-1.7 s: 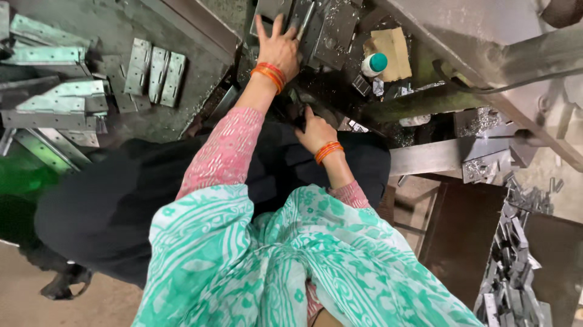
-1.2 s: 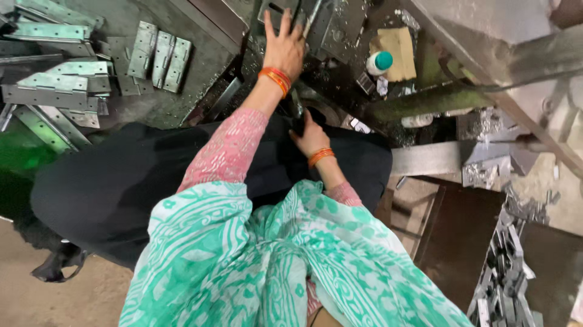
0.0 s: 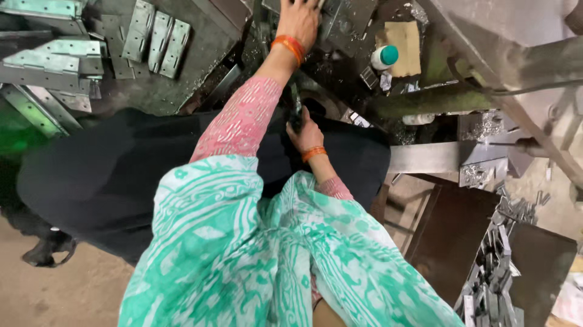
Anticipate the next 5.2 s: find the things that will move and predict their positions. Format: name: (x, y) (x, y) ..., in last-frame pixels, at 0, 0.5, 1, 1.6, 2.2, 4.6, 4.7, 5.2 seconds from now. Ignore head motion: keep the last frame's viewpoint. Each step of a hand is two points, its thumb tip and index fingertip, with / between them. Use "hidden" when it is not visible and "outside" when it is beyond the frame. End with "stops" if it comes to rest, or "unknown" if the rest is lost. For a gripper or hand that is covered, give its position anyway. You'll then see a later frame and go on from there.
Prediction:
steel hinge: hidden hidden hidden (310, 7) (335, 23) (316, 5) hidden hidden
metal lever with black knob: (296, 107) (296, 109) (304, 88) (303, 84) (312, 105) (298, 101) (302, 94) (296, 105)
right hand: (284, 123)/(304, 101) (285, 122)/(304, 98) (298, 108)/(311, 94) (302, 89)/(314, 79) (346, 32)/(357, 25) (291, 123)/(298, 104) (299, 112)/(306, 95) (285, 120)/(288, 110)

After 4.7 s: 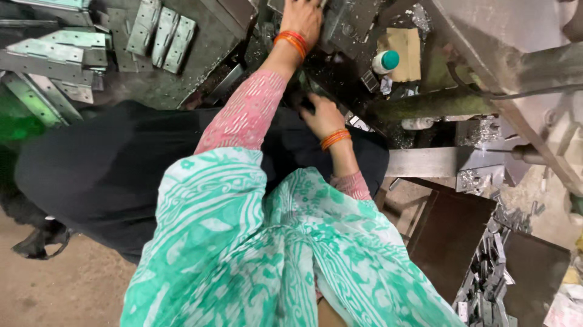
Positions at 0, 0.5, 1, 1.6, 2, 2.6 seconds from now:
steel hinge: (179, 44) (179, 44) (179, 44) (183, 45) (198, 41) (316, 22)
metal lever with black knob: (305, 93) (298, 104) (299, 82) (300, 85) (300, 87) (303, 96)
right hand: (301, 111)/(309, 94) (287, 119)/(290, 109) (305, 99)/(311, 86) (307, 104)/(313, 90) (301, 107)/(307, 92) (293, 113)/(299, 101)

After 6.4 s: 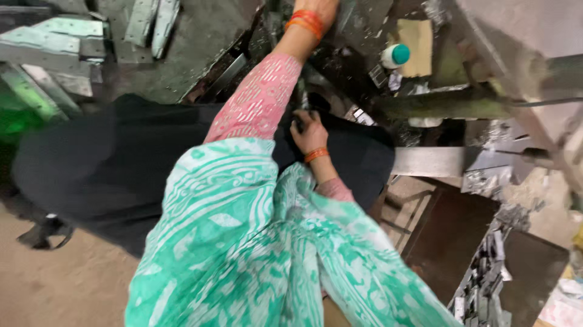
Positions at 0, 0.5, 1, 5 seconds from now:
metal lever with black knob: (303, 102) (310, 80) stops
right hand: (289, 120)/(292, 108) (306, 99)/(314, 85) (304, 95)/(311, 82) (309, 100)/(314, 85)

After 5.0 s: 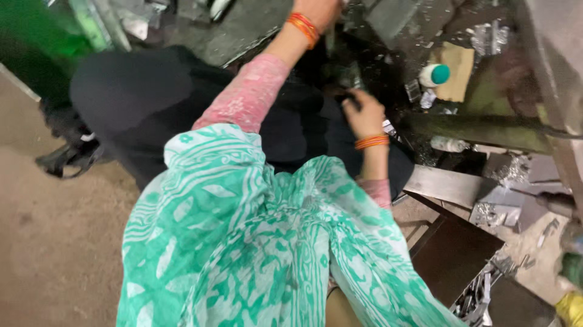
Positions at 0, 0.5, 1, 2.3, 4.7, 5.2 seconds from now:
steel hinge: (221, 6) (236, 4) (251, 1) (379, 16) hidden hidden
metal lever with black knob: (348, 82) (353, 75) (350, 76) (346, 83) (347, 86) (333, 103)
right hand: (343, 100)/(351, 87) (356, 97)/(364, 84) (351, 98)/(359, 85) (335, 103)/(340, 92) (338, 105)/(348, 91) (319, 115)/(324, 104)

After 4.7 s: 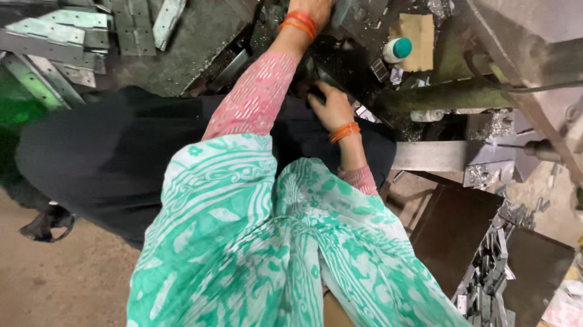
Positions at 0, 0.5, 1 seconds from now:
metal lever with black knob: (312, 78) (303, 98) (307, 77)
right hand: (308, 99)/(315, 83) (292, 114)/(295, 101) (303, 96)/(308, 82)

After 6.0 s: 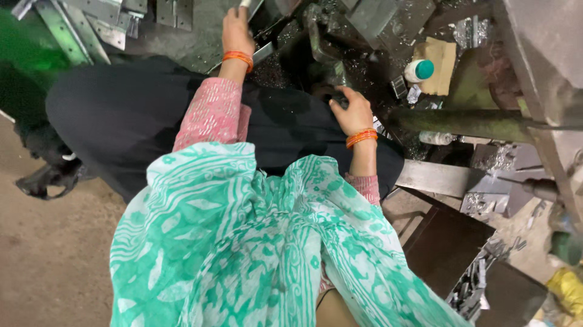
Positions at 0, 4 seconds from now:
metal lever with black knob: (335, 80) (326, 97)
right hand: (331, 102)/(338, 87) (314, 116)/(320, 103)

